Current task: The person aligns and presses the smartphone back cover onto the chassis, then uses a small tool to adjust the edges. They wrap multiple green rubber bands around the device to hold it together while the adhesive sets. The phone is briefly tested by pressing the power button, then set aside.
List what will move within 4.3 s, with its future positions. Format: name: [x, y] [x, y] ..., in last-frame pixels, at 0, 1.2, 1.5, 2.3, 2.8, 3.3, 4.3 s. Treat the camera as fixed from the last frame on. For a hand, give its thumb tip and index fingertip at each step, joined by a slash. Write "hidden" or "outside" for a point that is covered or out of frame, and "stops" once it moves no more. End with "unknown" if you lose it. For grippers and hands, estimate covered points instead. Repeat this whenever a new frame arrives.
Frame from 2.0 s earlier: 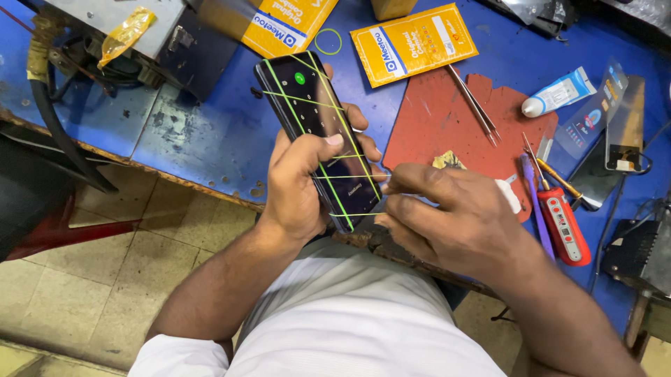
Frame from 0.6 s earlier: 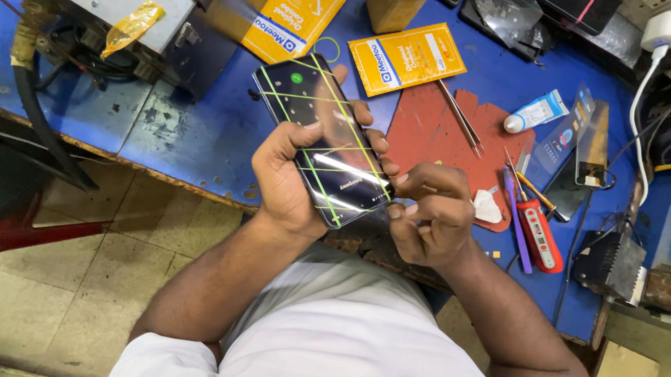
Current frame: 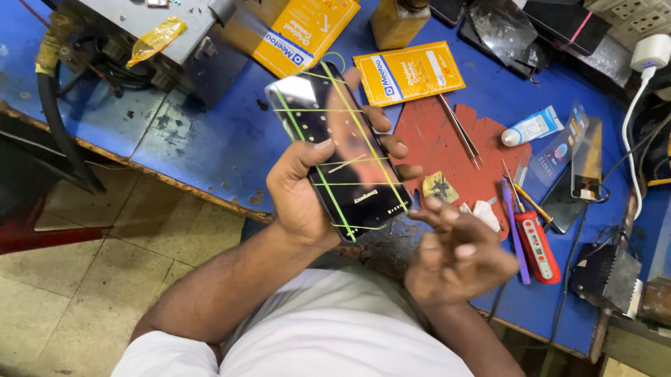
dark smartphone wrapped in green bands: [338, 150] [410, 200] [385, 169] [388, 181] [389, 183] [386, 174] [409, 156]
left hand: [320, 147]/[358, 75] [385, 218]/[389, 195] [384, 185]/[385, 151] [395, 191]/[391, 160] [400, 194]/[394, 162] [396, 189]/[387, 158] [380, 153]/[406, 137]
right hand: [428, 238]/[465, 235] [424, 185]/[427, 144] [446, 181]/[455, 155] [419, 208]/[424, 201] [435, 203]/[435, 193] [434, 195]/[433, 178] [406, 217]/[415, 166]

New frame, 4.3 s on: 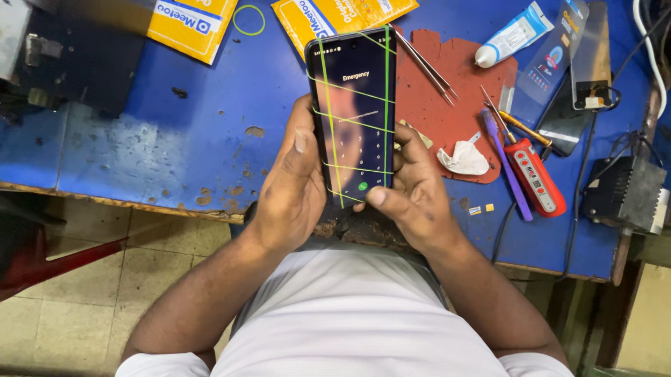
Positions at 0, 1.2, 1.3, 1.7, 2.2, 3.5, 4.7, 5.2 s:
dark smartphone wrapped in green bands: [352, 117] [180, 163] [176, 163] [135, 193] [230, 195] [300, 163] [253, 171] [242, 136]
green rubber band: [248, 20] [248, 20] [248, 20] [266, 61] [298, 134] [368, 164] [372, 122] [321, 209]
left hand: [293, 130]/[342, 95] [211, 192]/[185, 93] [206, 194]/[176, 94] [96, 246]/[202, 120] [217, 263]/[273, 141] [330, 225]/[271, 102] [229, 135]/[236, 71] [218, 106]/[191, 48]
right hand: [367, 190]/[374, 124] [348, 96]/[343, 81] [309, 67]/[305, 47] [240, 36]/[245, 29] [326, 116]/[330, 132] [382, 188]/[372, 174] [448, 118]/[453, 124] [328, 265]/[359, 244]

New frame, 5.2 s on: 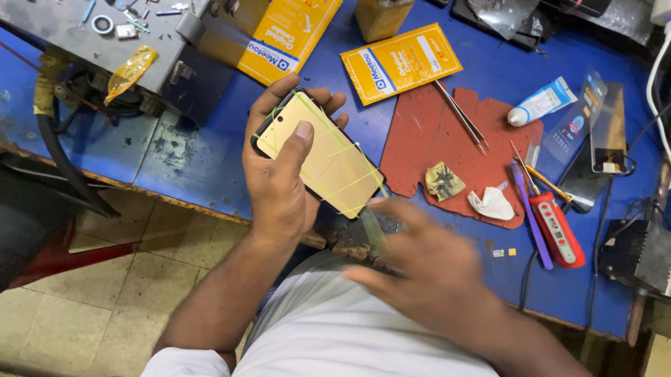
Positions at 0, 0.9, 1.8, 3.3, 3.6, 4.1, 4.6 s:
dark smartphone wrapped in green bands: [318, 153] [308, 161] [317, 155] [280, 129] [366, 152] [416, 168] [486, 197]
green rubber band: [372, 222] [415, 151] [340, 180] hidden hidden hidden hidden
left hand: [307, 128]/[292, 81] [320, 158]/[324, 105] [328, 161]/[354, 114] [229, 121]/[283, 76] [306, 110]/[397, 103] [387, 115]/[455, 128] [483, 144]/[521, 169]
right hand: [372, 272]/[403, 256] [489, 141]/[507, 149] [376, 185]/[398, 173] [365, 245]/[354, 223] [413, 225]/[396, 178] [417, 251]/[402, 199] [469, 270]/[468, 193]

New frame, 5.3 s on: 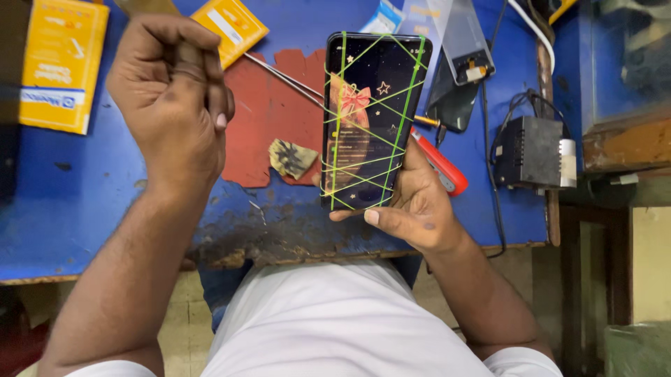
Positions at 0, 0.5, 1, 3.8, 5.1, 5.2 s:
dark smartphone wrapped in green bands: [372, 121] outside [317, 39] hidden hidden hidden
blue and white glue tube: [384, 19] [384, 19] [384, 19] [384, 19] [309, 163] [309, 162]
left hand: [194, 33]/[203, 43] [191, 14]/[225, 35] [275, 75]/[294, 34] [267, 47]/[276, 29] [272, 145]/[275, 134] [272, 146]/[276, 136]
right hand: [368, 208]/[376, 112] [343, 112]/outside [344, 74]/[326, 46] unknown

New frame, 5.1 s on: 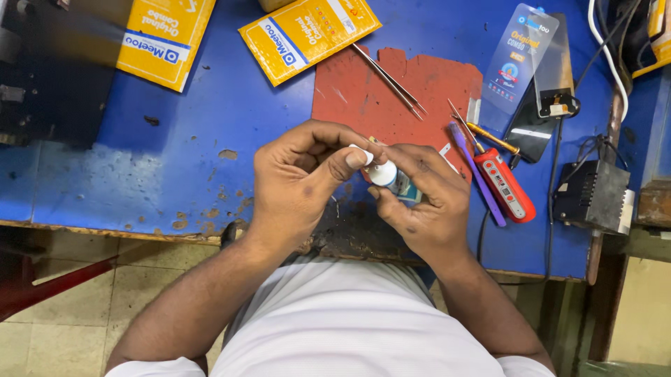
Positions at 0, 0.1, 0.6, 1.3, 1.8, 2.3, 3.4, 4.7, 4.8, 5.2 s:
blue and white glue tube: [392, 180] [393, 179] [394, 181] [393, 182] [368, 180] [196, 104] [197, 127] stops
small white glue cap: [363, 156] [364, 159] [367, 165] [378, 165] [403, 123] [220, 76] [239, 72] stops
yellow Meetoo packet: [309, 31] [309, 31] [309, 31] [309, 31] [309, 31] [309, 31] [358, 36] [517, 79] stops
red-handled electric glue remover tool: [504, 185] [504, 185] [504, 185] [504, 185] [504, 185] [522, 148] [540, 141] stops
crumpled stained yellow wipe: [382, 152] [382, 152] [382, 152] [382, 152] [382, 152] [382, 152] [382, 152] [505, 182] [514, 185] [537, 184]
crumpled white tissue: [443, 166] [443, 166] [443, 166] [443, 166] [443, 166] [443, 166] [443, 166] [517, 197] [532, 195] [532, 195]
clear printed screen film: [516, 65] [516, 65] [516, 65] [516, 65] [516, 65] [516, 65] [516, 65] [516, 65] [516, 65] [552, 26]
small silvery plastic strip: [473, 110] [473, 110] [473, 110] [473, 110] [473, 110] [473, 110] [481, 84] hidden hidden hidden
left hand: [359, 154]/[361, 143] [358, 155]/[362, 144] [359, 160]/[363, 146] [367, 166]/[364, 156] [356, 197]/[341, 126] [217, 128]/[186, 87] [332, 61]/[345, 15] [356, 157]/[356, 89] [371, 139]/[373, 71] [419, 105]/[432, 56]
right hand: [375, 187]/[383, 148] [376, 186]/[384, 147] [378, 189]/[384, 150] [377, 194]/[379, 154] [377, 185]/[392, 136] [494, 160]/[498, 123] [489, 99]/[491, 73] [491, 179]/[495, 168] [502, 167]/[518, 170] [540, 48]/[582, 15]

